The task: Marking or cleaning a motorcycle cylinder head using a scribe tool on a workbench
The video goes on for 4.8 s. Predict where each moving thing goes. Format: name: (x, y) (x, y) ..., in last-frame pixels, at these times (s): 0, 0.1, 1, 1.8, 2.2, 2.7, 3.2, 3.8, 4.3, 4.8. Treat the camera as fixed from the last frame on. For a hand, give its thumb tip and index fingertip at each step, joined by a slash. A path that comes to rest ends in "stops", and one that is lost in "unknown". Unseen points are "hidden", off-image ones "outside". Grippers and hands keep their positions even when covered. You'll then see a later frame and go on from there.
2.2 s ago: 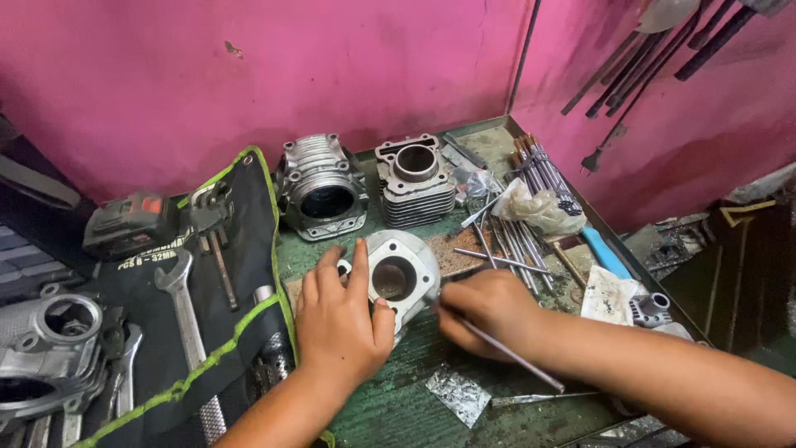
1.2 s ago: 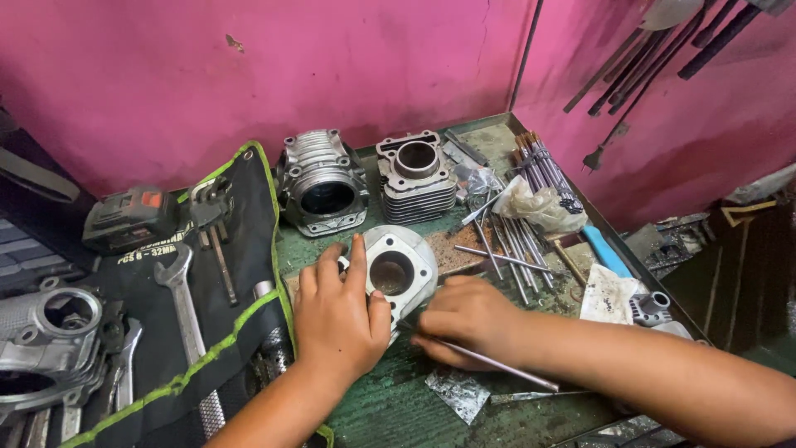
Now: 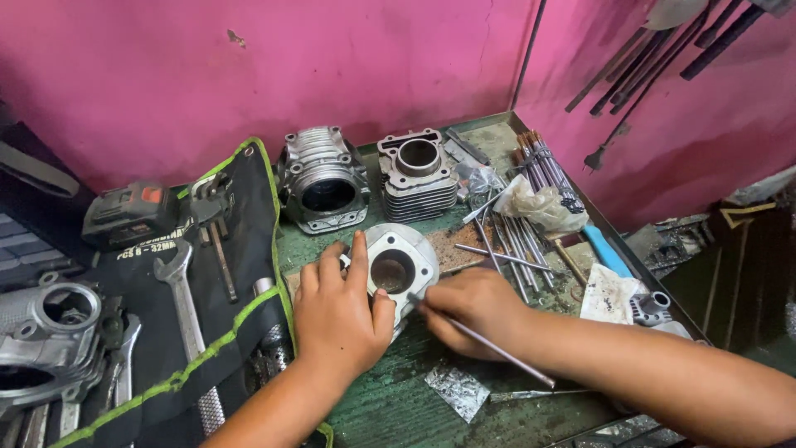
silver finned cylinder block with flat face: (394, 275) (394, 275) (394, 274) (395, 275) (393, 274) (392, 277) (389, 279) (389, 279) (391, 270) (416, 283)
thin purple-handled brush tool: (484, 341) (484, 345) (482, 350) (480, 331) (481, 337) (505, 324) (517, 291) (517, 286) (524, 275) (511, 273)
left hand: (384, 296)/(359, 235) (383, 295)/(358, 235) (384, 294)/(359, 233) (385, 294)/(360, 234) (385, 294)/(359, 233) (368, 275)/(367, 259) (366, 259)/(364, 283) (382, 277)/(354, 251) (418, 326)/(398, 294) (411, 312)/(411, 313)
right hand: (422, 307)/(445, 318) (426, 312)/(445, 319) (413, 325)/(440, 329) (412, 328)/(444, 330) (414, 330)/(443, 328) (430, 310)/(462, 316) (456, 256)/(449, 259) (458, 253)/(444, 255) (472, 237)/(449, 203) (459, 242)/(460, 246)

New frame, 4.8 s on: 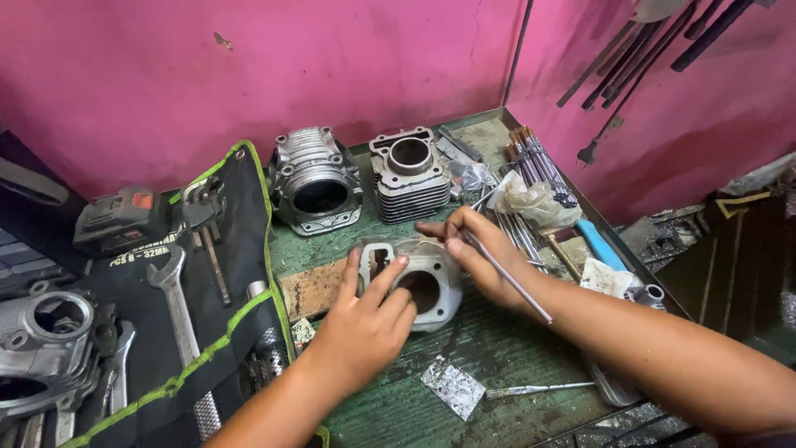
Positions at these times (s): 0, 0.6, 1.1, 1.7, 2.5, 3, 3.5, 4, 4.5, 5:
silver finned cylinder block with flat face: (408, 283) (401, 282) (403, 281) (391, 275) (379, 278) stops
thin purple-handled brush tool: (501, 270) (479, 293) (490, 294) (477, 288) (480, 273) (518, 294) (498, 297) (493, 280) (490, 321) (491, 317)
left hand: (404, 312)/(404, 313) (402, 287)/(334, 245) (400, 290)/(347, 236) (387, 276)/(324, 228) (384, 264)/(319, 222) (376, 266)/(313, 204) (387, 280)/(343, 211) (384, 279)/(343, 210) stops
right hand: (448, 241)/(451, 244) (426, 269)/(449, 249) (432, 273)/(462, 251) (420, 285)/(446, 247) (424, 272)/(433, 267) (451, 283)/(425, 265) (440, 296)/(431, 295) (430, 287)/(428, 283) (429, 305)/(432, 305) (429, 320)/(439, 323)

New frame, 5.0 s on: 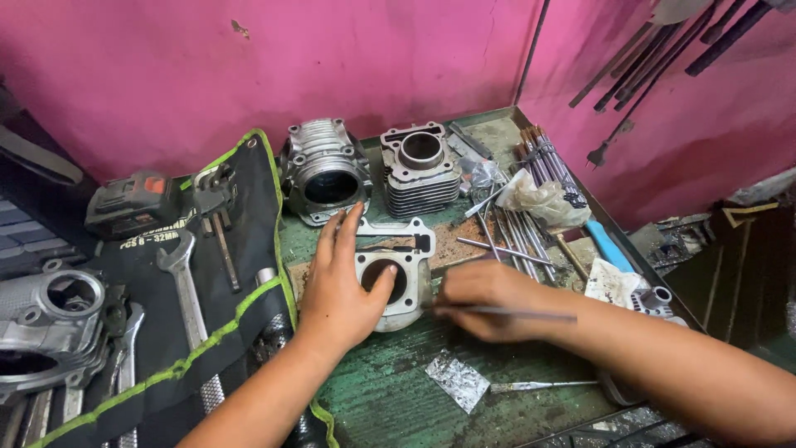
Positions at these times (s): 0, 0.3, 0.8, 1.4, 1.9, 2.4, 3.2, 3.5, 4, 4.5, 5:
thin purple-handled brush tool: (501, 312) (503, 312) (498, 307) (498, 299) (497, 288) (495, 297) (497, 296) (497, 292) stops
left hand: (390, 272)/(358, 202) (391, 272)/(359, 202) (395, 272)/(387, 222) (396, 274)/(388, 221) (396, 275)/(388, 222) (396, 275)/(387, 222) (412, 300)/(387, 220) stops
right hand: (438, 312)/(449, 316) (437, 315)/(453, 317) (437, 281)/(435, 278) (436, 299)/(443, 296) (429, 285)/(431, 284) (430, 303)/(436, 300) (434, 302)/(441, 299) (436, 296)/(444, 297) (437, 299)/(447, 299) (437, 288)/(443, 297) (424, 291)/(431, 290)

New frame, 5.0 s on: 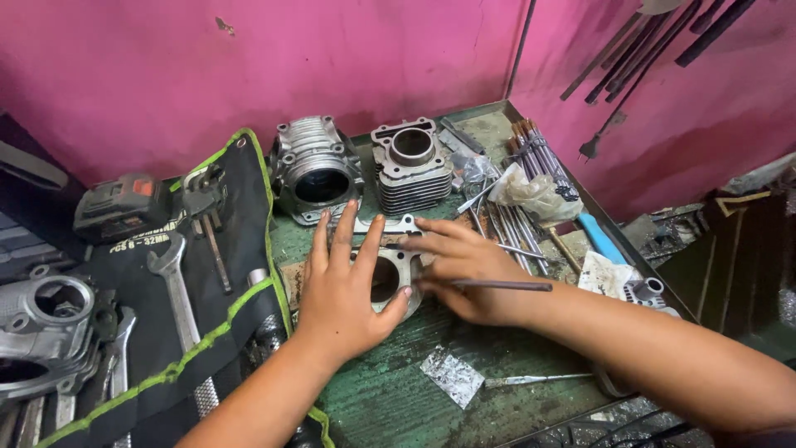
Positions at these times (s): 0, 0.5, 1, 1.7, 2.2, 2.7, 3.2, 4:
thin purple-handled brush tool: (484, 284) (482, 274) (499, 241) (493, 217) (497, 297) (488, 313) (484, 325) (490, 315)
left hand: (404, 292)/(379, 218) (404, 294)/(379, 219) (404, 294)/(379, 219) (405, 293)/(380, 219) (414, 308)/(382, 218) (407, 324)/(414, 246) (403, 323)/(404, 242) (400, 327)/(404, 244)
right hand: (416, 287)/(423, 286) (419, 273)/(424, 273) (429, 269)/(438, 266) (441, 246)/(440, 247) (444, 277)/(437, 272) (442, 286)/(432, 283) (447, 304)/(429, 299) (443, 296)/(432, 294)

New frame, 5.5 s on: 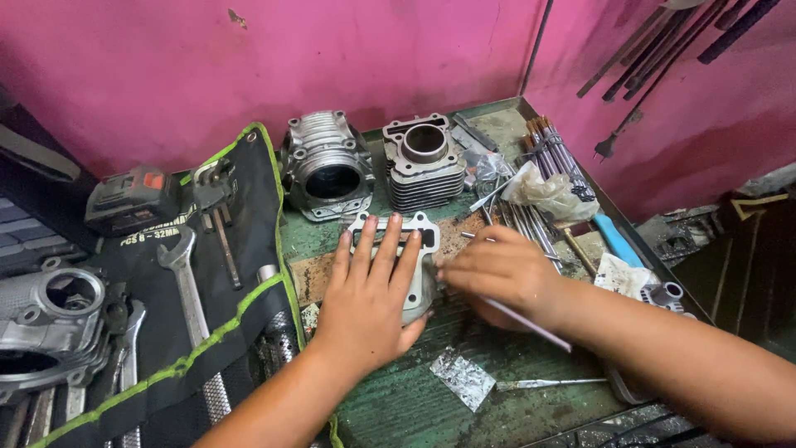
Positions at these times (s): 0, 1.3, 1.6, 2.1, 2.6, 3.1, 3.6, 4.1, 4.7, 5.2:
thin purple-handled brush tool: (506, 311) (499, 337) (493, 340) (496, 315) (493, 321) (495, 333) (498, 297) (496, 324) (497, 325) (498, 297)
left hand: (426, 321)/(419, 235) (416, 319)/(419, 234) (419, 319)/(418, 235) (419, 317)/(419, 236) (417, 323)/(415, 243) (408, 328)/(412, 244) (411, 317)/(414, 241) (410, 320)/(414, 241) (409, 322)/(414, 241) (413, 313)/(414, 239)
right hand: (462, 291)/(443, 278) (449, 321)/(435, 321) (447, 320)/(434, 322) (453, 300)/(439, 293) (446, 323)/(442, 325) (447, 322)/(436, 322) (451, 289)/(443, 290) (446, 314)/(439, 316) (449, 313)/(436, 313) (453, 290)/(442, 289)

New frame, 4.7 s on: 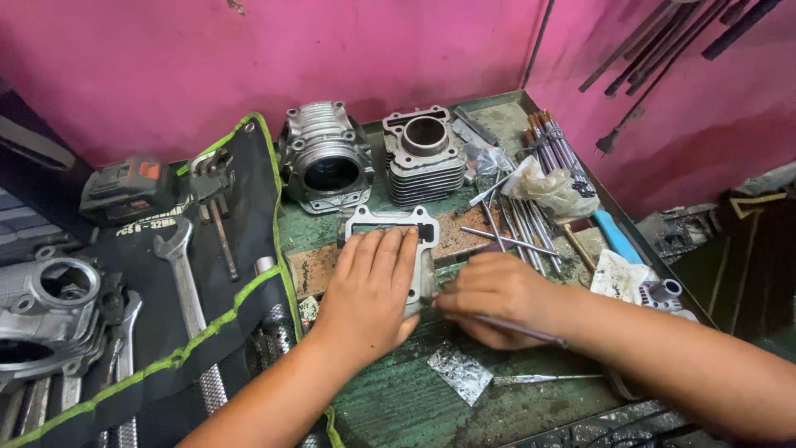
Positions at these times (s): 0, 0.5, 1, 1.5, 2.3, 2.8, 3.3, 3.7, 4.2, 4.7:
thin purple-handled brush tool: (496, 321) (497, 293) (501, 296) (495, 292) (510, 286) (507, 272) (522, 264) (515, 263) (509, 263) (505, 265)
right hand: (447, 309)/(435, 308) (452, 285)/(441, 284) (451, 291)/(441, 291) (449, 299)/(446, 300) (457, 288)/(450, 294) (457, 280)/(450, 278) (463, 270)/(450, 274) (460, 274)/(451, 277) (456, 266)/(447, 265) (458, 272)/(444, 271)

